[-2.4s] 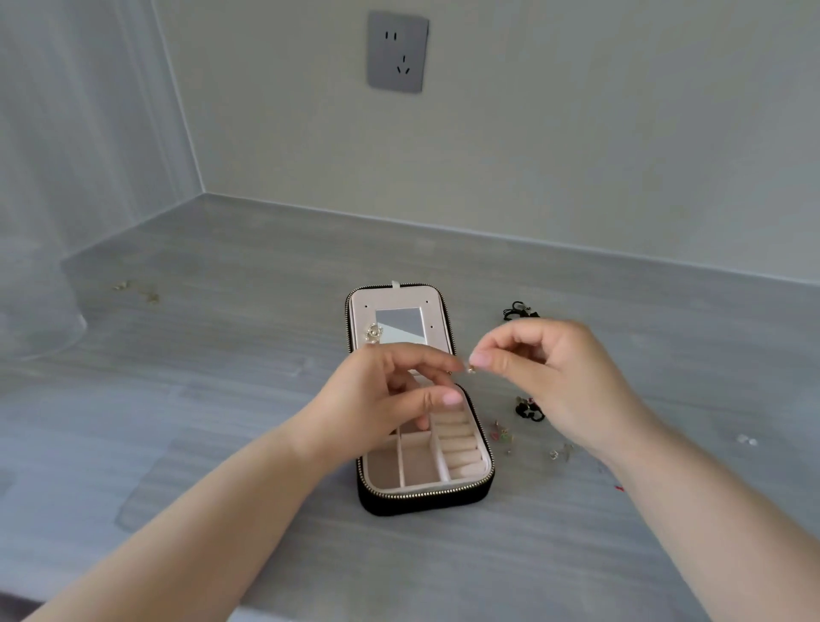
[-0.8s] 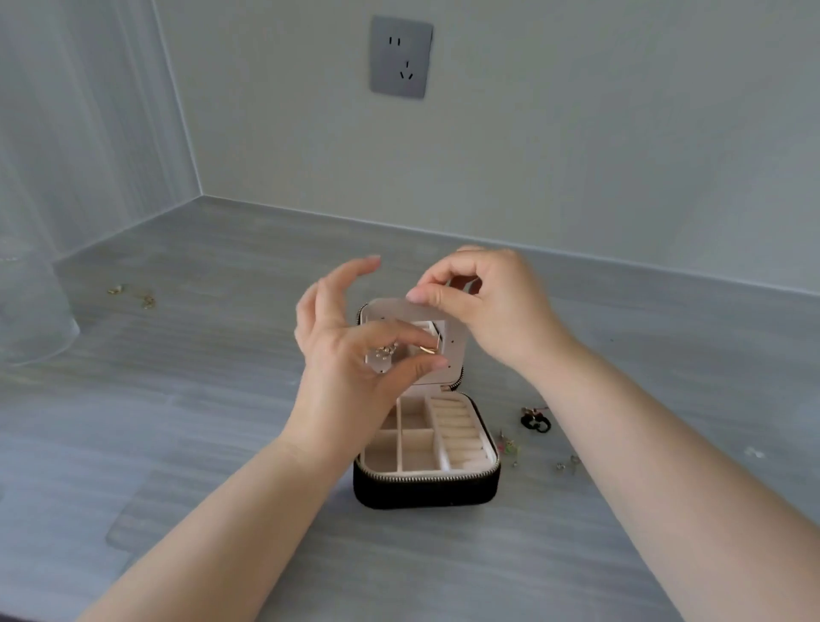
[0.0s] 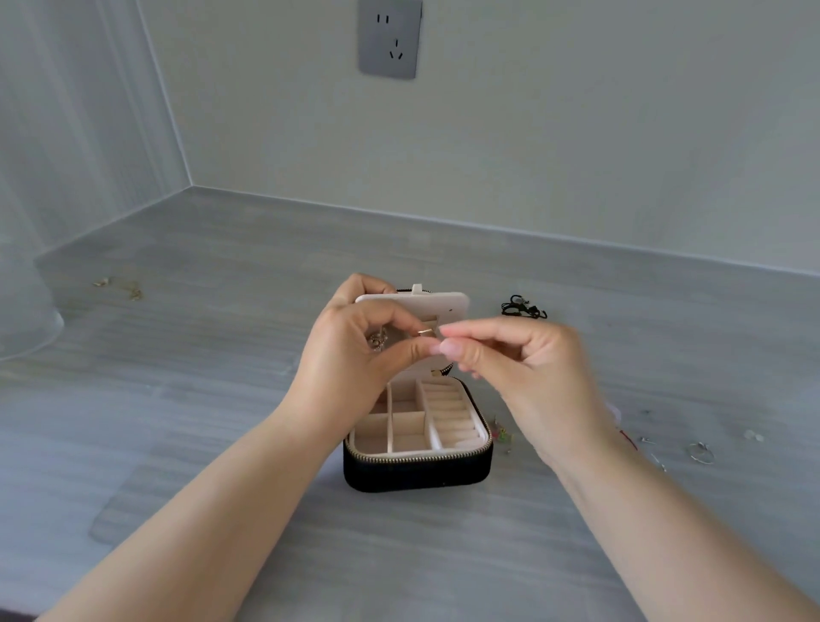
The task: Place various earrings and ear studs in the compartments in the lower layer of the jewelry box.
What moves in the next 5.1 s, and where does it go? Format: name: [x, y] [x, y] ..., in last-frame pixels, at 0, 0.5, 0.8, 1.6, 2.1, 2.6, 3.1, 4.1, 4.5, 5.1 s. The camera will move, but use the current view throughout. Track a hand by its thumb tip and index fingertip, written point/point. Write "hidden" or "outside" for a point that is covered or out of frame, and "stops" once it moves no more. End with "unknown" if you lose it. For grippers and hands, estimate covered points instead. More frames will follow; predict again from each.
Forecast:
black jewelry box with pink lining: [415, 400] [418, 404] [418, 399] [421, 397] [420, 399] [398, 413] [375, 440] [377, 441] [376, 442] [372, 459]
square gold stud earring: [425, 332] [440, 343] [464, 355] [451, 346] [444, 345] [445, 352] [434, 401] [436, 400] [434, 409] [421, 421]
left hand: [447, 343]/[433, 339] [463, 364]/[441, 333] [423, 330]/[408, 256] [430, 318]/[428, 318] [442, 349]/[436, 329] [442, 360]/[435, 344] [425, 417]/[419, 390] [429, 409]/[424, 388] [425, 415]/[418, 394] [412, 416]/[409, 398]
right hand: [439, 348]/[434, 331] [442, 339]/[436, 337] [465, 357]/[462, 354] [455, 342]/[448, 339] [448, 338]/[480, 325] [506, 334]/[493, 325] [471, 378]/[461, 366] [444, 397]/[432, 391] [440, 405]/[427, 406] [410, 415]/[411, 424]

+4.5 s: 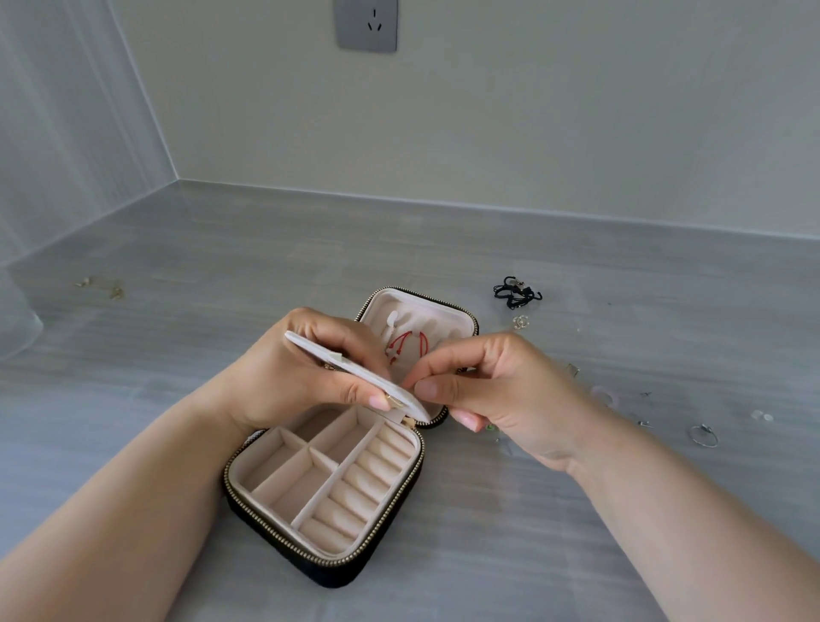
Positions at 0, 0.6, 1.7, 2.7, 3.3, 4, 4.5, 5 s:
black jewelry box with pink lining: [346, 439] [340, 457] [361, 415] [358, 427] [380, 422] stops
square gold stud earring: [395, 404] [374, 418] [413, 359] [414, 363] [427, 356] [428, 347] stops
left hand: [395, 409]/[391, 386] [381, 410]/[378, 391] [401, 356]/[398, 344] [402, 380]/[400, 350] [388, 396]/[396, 340] [338, 285]/[362, 302] [415, 433]/[371, 247] [373, 357]/[356, 243]
right hand: [413, 397]/[399, 399] [382, 408]/[381, 419] [405, 383]/[401, 355] [407, 368]/[413, 354] [416, 360]/[419, 343] [416, 356]/[418, 329] [567, 347]/[583, 341] [548, 328]/[558, 338]

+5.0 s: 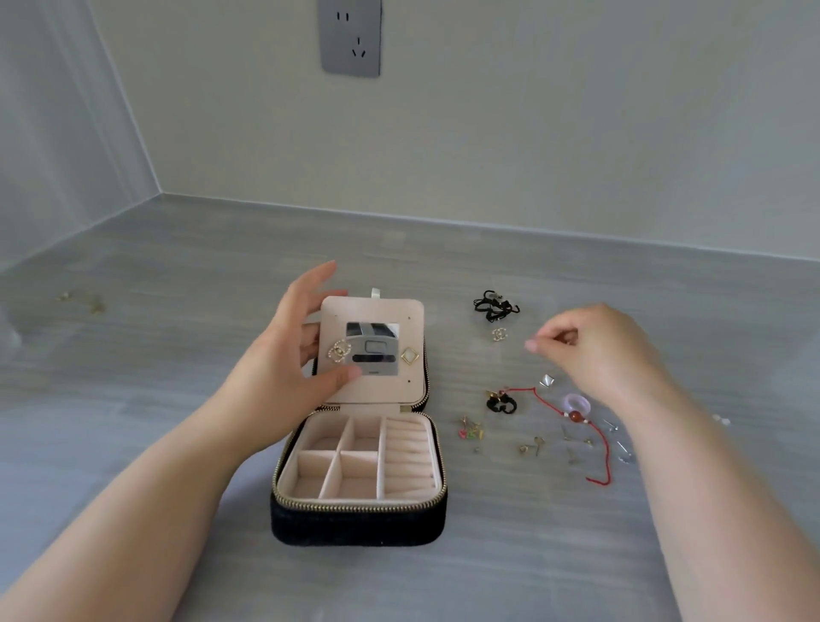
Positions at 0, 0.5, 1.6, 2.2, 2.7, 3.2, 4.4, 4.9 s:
black jewelry box with pink lining: [363, 427] [362, 425] [358, 447] stops
square gold stud earring: [409, 355] [406, 356] [416, 374] [419, 380] [415, 379] [409, 366] [512, 363] [512, 363]
left hand: [357, 369]/[340, 261] [381, 380]/[368, 272] [422, 386]/[420, 372] [423, 384]/[421, 375] [421, 377]/[422, 350] [405, 351]/[405, 331] [422, 393]/[401, 287] [407, 389]/[394, 283]
right hand: [523, 340]/[532, 350] [400, 363]/[383, 337] [414, 361]/[401, 362] [421, 366]/[399, 368] [459, 361]/[456, 365] [420, 359]/[430, 360] [502, 341]/[505, 347] [482, 336]/[485, 325]

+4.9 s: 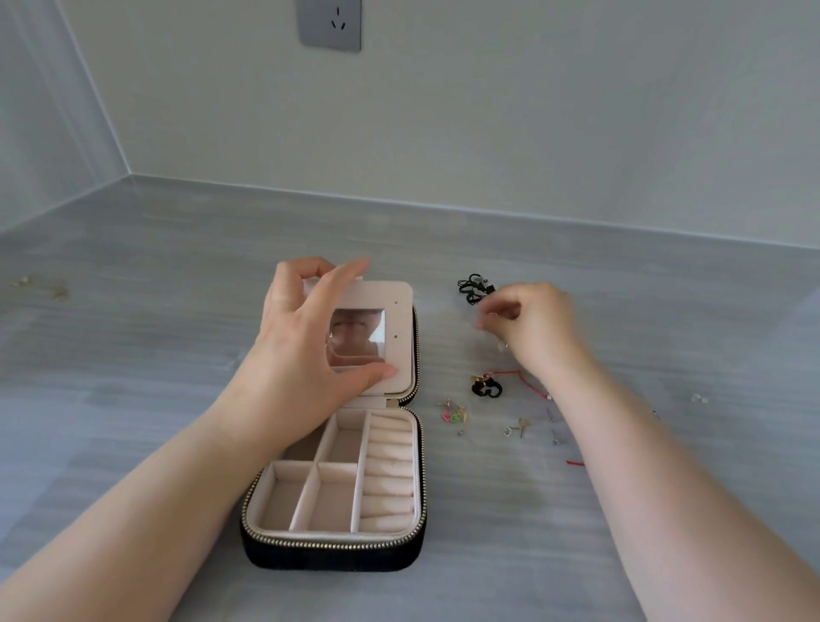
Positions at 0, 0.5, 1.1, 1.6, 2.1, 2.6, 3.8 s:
gold flower earring: [480, 321] [398, 357] [395, 350] [398, 350] [399, 354] [403, 361] [403, 371]
left hand: [391, 372]/[376, 262] [395, 369]/[375, 283] [403, 372]/[382, 293] [403, 364]/[377, 300] [404, 370]/[369, 316] [404, 377]/[375, 315] [404, 384]/[368, 321]
right hand: [468, 319]/[471, 307] [394, 362]/[395, 351] [391, 358]/[425, 323] [474, 313]/[470, 321] [450, 366]/[452, 369] [415, 348]/[413, 334] [401, 369]/[406, 353]

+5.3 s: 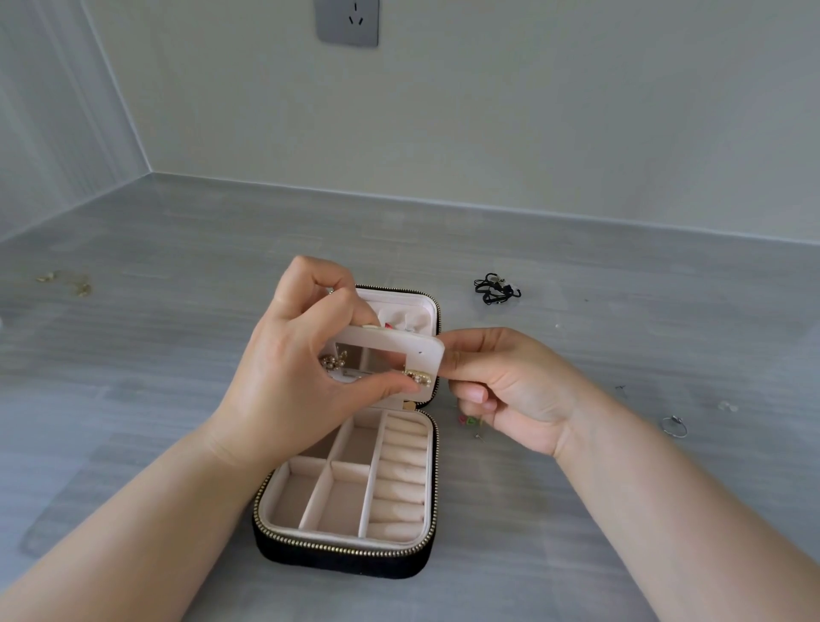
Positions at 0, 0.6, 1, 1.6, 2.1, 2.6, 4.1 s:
black jewelry box with pink lining: [356, 437] [355, 439] [354, 439] [359, 436] [360, 435] [362, 434] [373, 442]
gold flower earring: [419, 377] [418, 378] [417, 375] [422, 361] [422, 363] [423, 353] [412, 360]
left hand: [422, 384]/[380, 331] [419, 381]/[377, 331] [418, 379]/[380, 322] [426, 381]/[390, 280] [431, 386]/[390, 305] [421, 370]/[390, 277] [411, 329]/[372, 268]
right hand: [419, 374]/[412, 364] [420, 370]/[412, 371] [418, 360]/[414, 359] [465, 282]/[421, 337] [431, 320]/[423, 349] [458, 311]/[446, 325] [398, 330]/[391, 328]

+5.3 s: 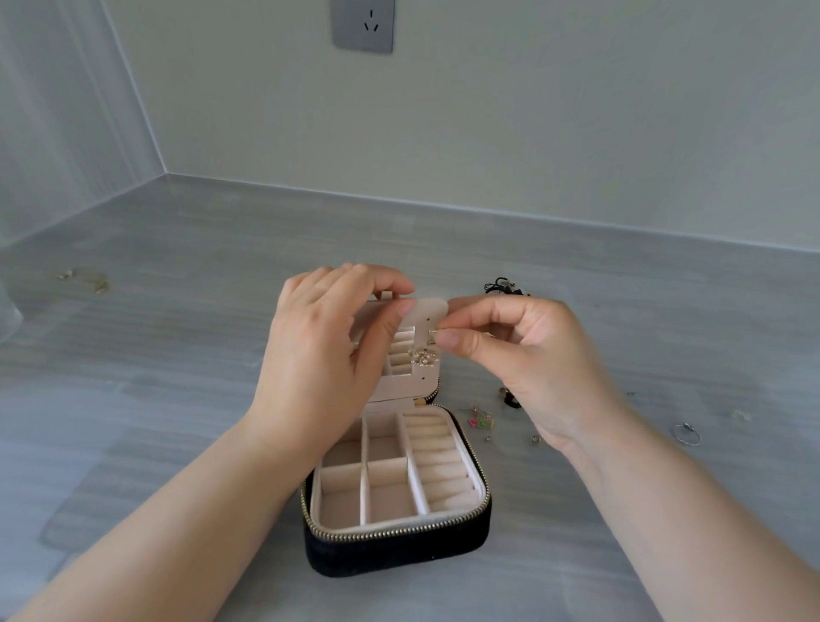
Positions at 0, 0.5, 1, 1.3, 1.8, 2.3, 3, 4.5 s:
square gold stud earring: [434, 332] [431, 327] [429, 335] [429, 339] [427, 338] [429, 342] [436, 365] [434, 372]
left hand: [402, 291]/[402, 288] [434, 315]/[416, 295] [440, 334]/[413, 312] [437, 337]/[415, 313] [438, 339]/[413, 315] [439, 344]/[412, 322] [442, 362]/[417, 340] [451, 364]/[419, 347]
right hand: [439, 340]/[436, 331] [428, 341]/[439, 329] [533, 285]/[542, 287] [562, 326]/[566, 325] [578, 330]/[584, 327] [601, 332]/[588, 333] [456, 349]/[440, 347] [441, 355]/[438, 354]

